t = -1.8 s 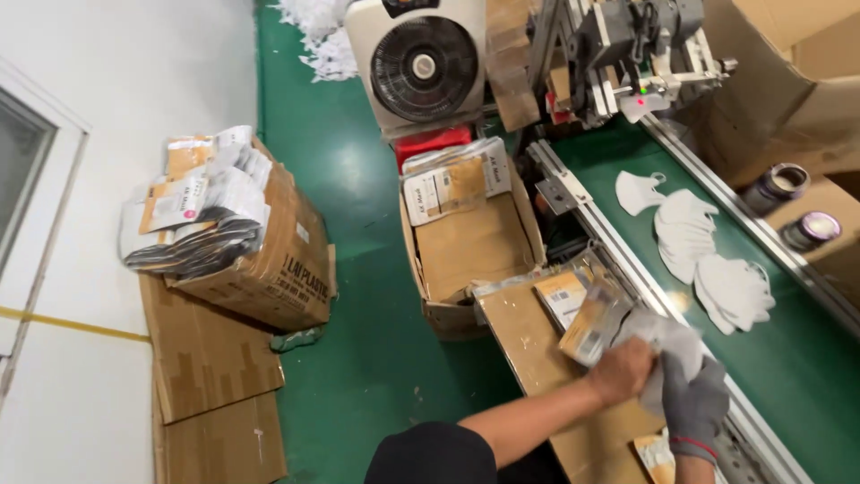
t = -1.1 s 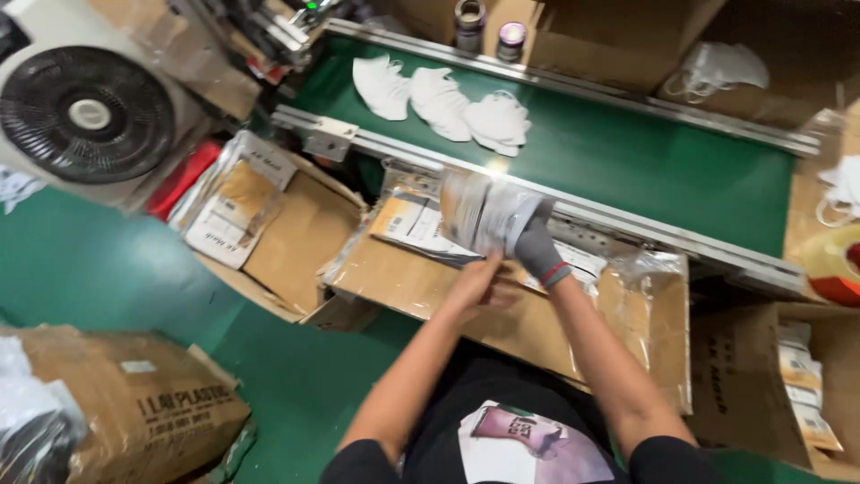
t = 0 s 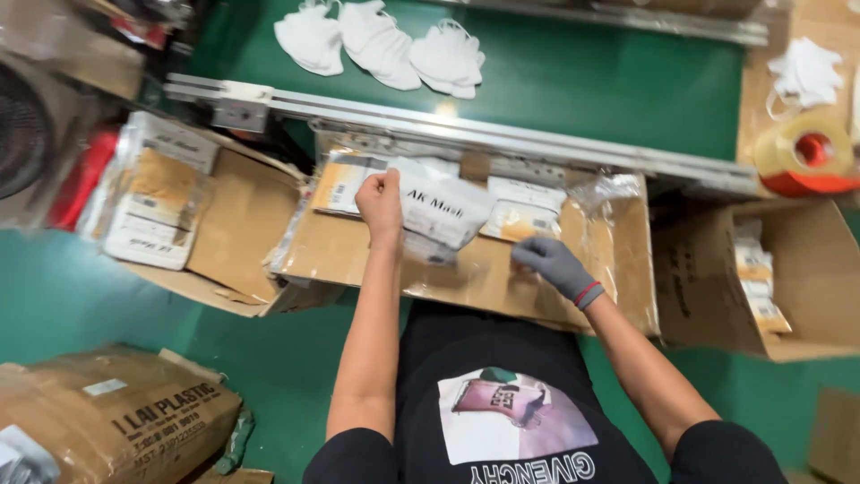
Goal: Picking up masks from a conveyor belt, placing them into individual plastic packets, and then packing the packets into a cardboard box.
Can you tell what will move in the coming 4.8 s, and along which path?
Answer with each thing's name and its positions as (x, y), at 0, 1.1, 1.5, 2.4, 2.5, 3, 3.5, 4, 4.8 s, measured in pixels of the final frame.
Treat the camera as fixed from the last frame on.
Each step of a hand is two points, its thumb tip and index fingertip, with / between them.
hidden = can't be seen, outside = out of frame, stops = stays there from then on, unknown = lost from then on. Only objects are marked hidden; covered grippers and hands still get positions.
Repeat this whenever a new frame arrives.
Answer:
stack of white masks: (447, 59) (533, 32) (492, 15) (512, 34) (509, 36) outside (441, 53) (468, 57) outside
AK Mask plastic packet: (438, 210) (536, 257) stops
left hand: (403, 172)/(404, 181) (520, 111)/(513, 82) (503, 78)/(499, 74) (464, 72)/(464, 57) (434, 52)/(433, 43) (467, 52)/(453, 38) (436, 72)/(420, 69) (460, 105)/(445, 52) (400, 193)/(395, 198)
right hand: (516, 252)/(511, 255) (535, 57)/(540, 56) (493, 49)/(495, 47) (524, 55)/(525, 46) (521, 59)/(522, 50) (479, 27)/(468, 25) (486, 60)/(497, 38) (473, 107)/(478, 53) (498, 59)/(506, 38)

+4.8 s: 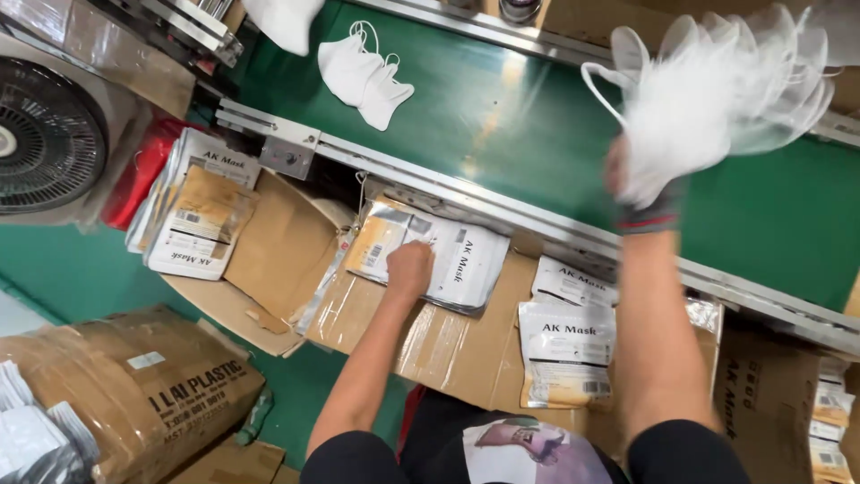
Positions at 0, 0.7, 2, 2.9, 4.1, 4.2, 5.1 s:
stack of white masks: (699, 108) (477, 247) hidden hidden hidden hidden hidden
stack of white masks: (365, 83) (365, 83) (365, 83) (365, 83) (365, 83) (504, 119) (595, 159)
AK Mask plastic packet: (430, 255) (412, 256) (481, 331) (521, 307) (577, 311) stops
left hand: (432, 254)/(426, 258) (459, 266)/(460, 253) (476, 299)/(473, 283) (473, 259)/(475, 264) (522, 251)/(526, 244) (471, 163)/(465, 147) (539, 178)/(531, 155)
right hand: (567, 158)/(584, 127) (492, 255)/(482, 247) (512, 329)/(520, 324) (541, 398)/(546, 369) (560, 145)/(577, 166) (525, 114)/(556, 127) (595, 176)/(611, 161)

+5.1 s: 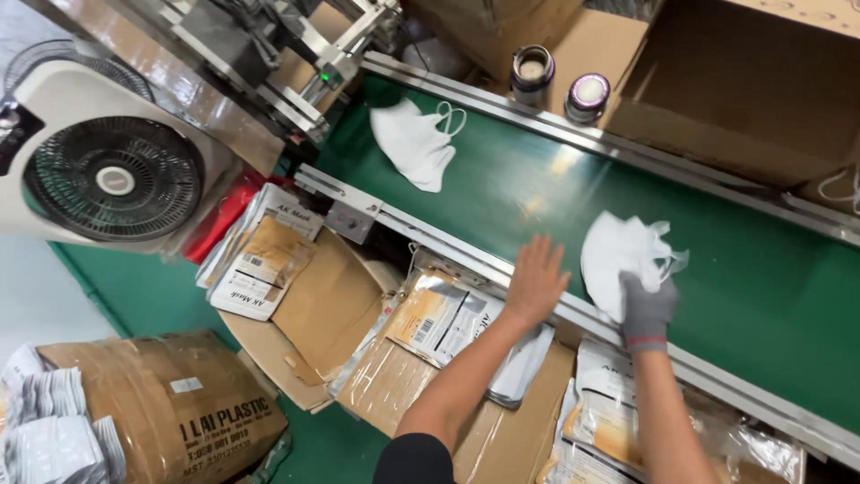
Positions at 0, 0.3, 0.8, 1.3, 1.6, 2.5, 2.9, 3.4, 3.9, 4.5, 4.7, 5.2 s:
stack of white masks: (622, 261) (619, 259) (635, 269) (633, 305) (635, 303) (633, 303) (636, 300) (555, 214) (546, 261) (530, 276) (691, 211) (582, 339)
left hand: (566, 270)/(559, 247) (508, 191)/(497, 168) (559, 268)/(554, 255) (560, 270)/(541, 244) (559, 271)/(541, 245) (558, 270)/(544, 250) (531, 244)/(516, 208) (539, 231)/(534, 217) (542, 274)/(521, 244) (534, 295)/(526, 259) (468, 322)/(465, 321) (585, 339)/(588, 289)
right hand: (624, 271)/(641, 258) (627, 272)/(644, 257) (637, 284)/(648, 265) (636, 318)/(657, 300) (639, 316)/(662, 299) (638, 315)/(660, 300) (639, 314)/(663, 291) (619, 234)/(617, 202) (545, 285)/(564, 251) (538, 295)/(537, 257) (594, 266)/(605, 236) (589, 363)/(594, 320)

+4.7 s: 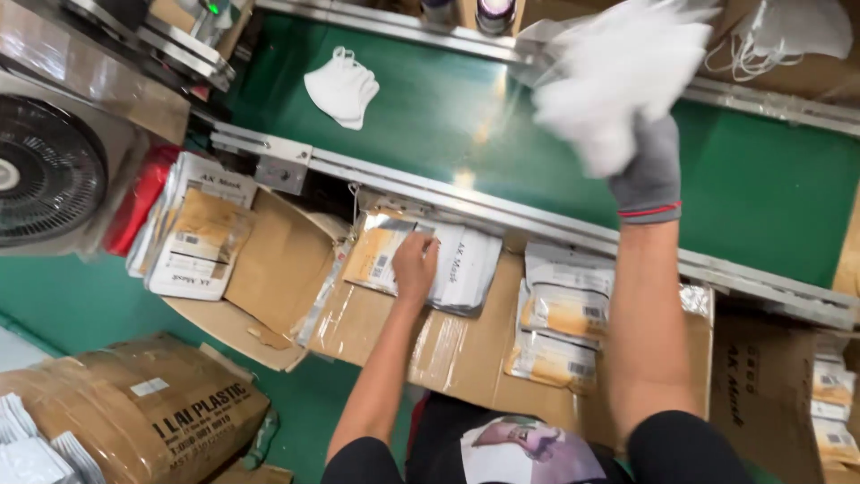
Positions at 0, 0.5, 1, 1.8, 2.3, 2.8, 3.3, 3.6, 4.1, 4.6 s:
stack of white masks: (621, 78) (541, 228) (602, 172) (550, 197) (539, 251) (501, 248) (468, 259) (480, 268) hidden hidden
AK Mask plastic packet: (422, 261) (422, 261) (422, 261) (422, 261) (422, 261) (425, 273) (413, 285) (435, 305) (445, 313) (468, 400)
left hand: (435, 241)/(432, 241) (543, 227)/(540, 181) (597, 193)/(604, 172) (551, 216)/(558, 192) (429, 282)/(428, 278) (457, 269)/(457, 265) (454, 278)/(450, 277) (448, 287)/(447, 286) (470, 307)/(473, 287) (495, 339)/(492, 328)
right hand: (541, 152)/(547, 123) (549, 246)/(549, 209) outside (540, 229)/(558, 177) (541, 257)/(556, 234) (513, 253)/(509, 237) (486, 263)/(479, 252) (487, 278)/(506, 265) (500, 295)/(499, 267) (506, 342)/(504, 326)

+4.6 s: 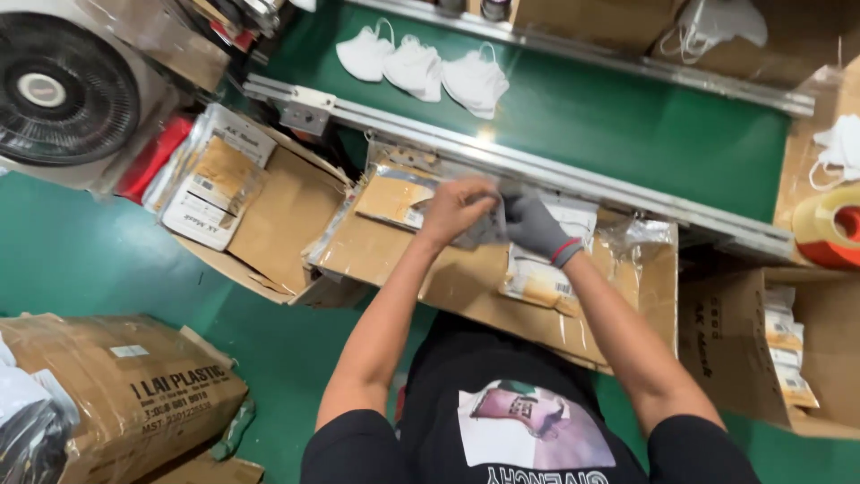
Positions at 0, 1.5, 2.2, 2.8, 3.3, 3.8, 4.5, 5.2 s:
stack of white masks: (474, 82) (474, 82) (581, 69) (584, 51) (587, 57) (524, 37) (525, 87) (538, 129)
AK Mask plastic packet: (473, 215) (571, 262) (573, 271) stops
AK Mask plastic packet: (398, 199) (398, 199) (398, 199) (398, 199) (398, 199) (398, 199) (398, 199) (425, 217)
left hand: (492, 202)/(490, 200) (510, 254)/(512, 236) (531, 102)/(513, 73) (462, 67)/(454, 57) (511, 82)/(508, 62) (514, 94)/(507, 92) (513, 119)/(480, 70) (463, 216)/(459, 216)
right hand: (498, 224)/(497, 214) (596, 252)/(624, 242) (577, 106)/(587, 100) (582, 85)/(587, 77) (589, 97)/(590, 88) (548, 68)/(541, 55) (517, 130)/(533, 93) (542, 152)/(547, 145)

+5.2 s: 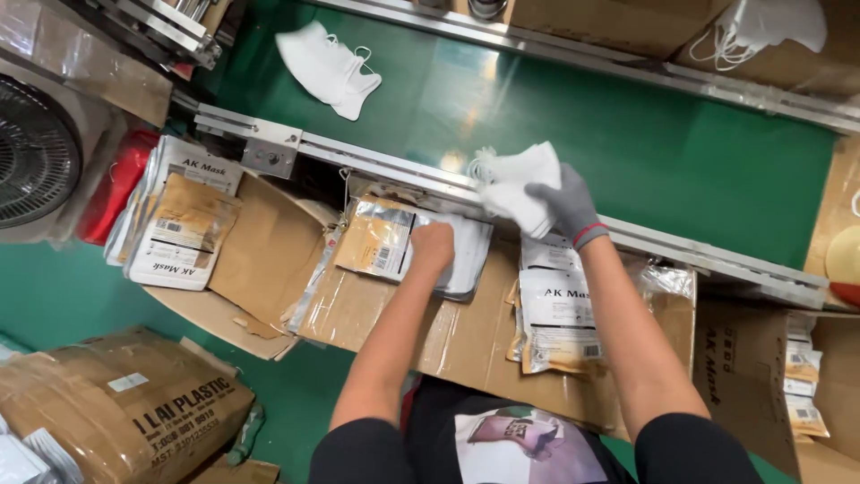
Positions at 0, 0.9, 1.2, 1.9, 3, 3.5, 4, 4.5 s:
stack of white masks: (519, 186) (501, 283) hidden hidden hidden hidden hidden hidden
AK Mask plastic packet: hidden hidden hidden hidden hidden (543, 336) (547, 392) outside
AK Mask plastic packet: hidden hidden hidden hidden hidden (540, 309) (572, 333) outside
AK Mask plastic packet: (562, 320) (562, 320) (562, 320) (562, 320) (562, 320) (538, 293) (563, 314) outside
AK Mask plastic packet: (403, 245) (450, 249) (476, 227) (478, 296) (636, 293) (563, 298) (589, 318) outside
AK Mask plastic packet: (551, 253) (551, 253) (551, 253) hidden hidden (518, 279) (554, 259) outside
left hand: (446, 243)/(442, 241) (500, 242)/(495, 241) (467, 252)/(485, 233) (460, 243)/(455, 240) (524, 287)/(497, 251) (530, 352)/(518, 275) (549, 346)/(541, 302) (570, 257)/(568, 247)
right hand: (532, 184)/(540, 170) (499, 252)/(514, 230) (485, 241)/(483, 217) (499, 303)/(521, 275) (659, 291)/(660, 263) (608, 280)/(592, 279) (588, 324)/(591, 295) outside

